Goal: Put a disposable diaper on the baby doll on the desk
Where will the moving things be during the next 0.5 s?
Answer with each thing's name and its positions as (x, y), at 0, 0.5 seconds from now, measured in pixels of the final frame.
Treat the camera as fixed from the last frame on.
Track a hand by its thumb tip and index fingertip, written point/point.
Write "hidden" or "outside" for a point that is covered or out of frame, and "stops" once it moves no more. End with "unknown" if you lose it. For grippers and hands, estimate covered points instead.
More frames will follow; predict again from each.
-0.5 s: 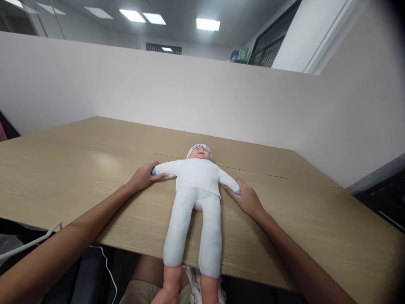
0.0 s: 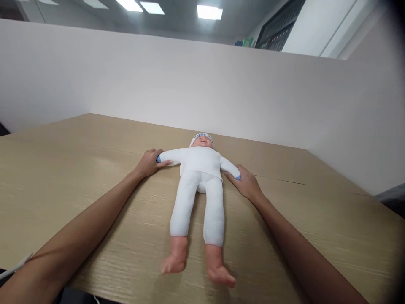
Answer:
baby doll in white outfit: (201, 171) (201, 159)
left hand: (171, 161)/(164, 157) (174, 152)/(167, 149)
right hand: (226, 172)/(232, 175) (223, 161)/(228, 162)

